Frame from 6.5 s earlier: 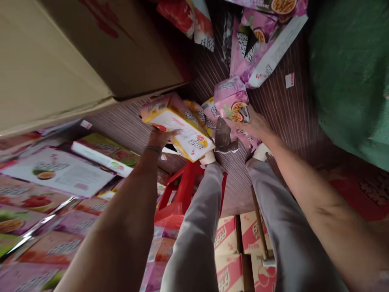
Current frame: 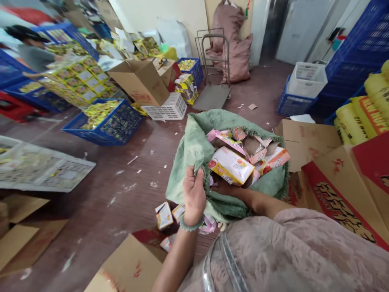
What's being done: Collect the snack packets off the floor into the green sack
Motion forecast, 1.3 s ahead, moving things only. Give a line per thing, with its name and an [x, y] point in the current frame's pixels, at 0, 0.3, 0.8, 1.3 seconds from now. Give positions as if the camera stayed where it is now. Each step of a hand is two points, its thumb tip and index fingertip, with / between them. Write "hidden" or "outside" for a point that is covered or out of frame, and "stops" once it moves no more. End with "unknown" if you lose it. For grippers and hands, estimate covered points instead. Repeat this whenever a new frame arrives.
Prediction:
green woven sack: [228, 168] [231, 170] [228, 167] [234, 138]
left hand: [200, 169]/[199, 169] [184, 177]/[177, 180] [257, 155]/[245, 137] [227, 158]/[221, 152]
right hand: [208, 189]/[210, 179] [212, 194]/[203, 193] [245, 126]/[242, 115] [268, 76]/[265, 78]

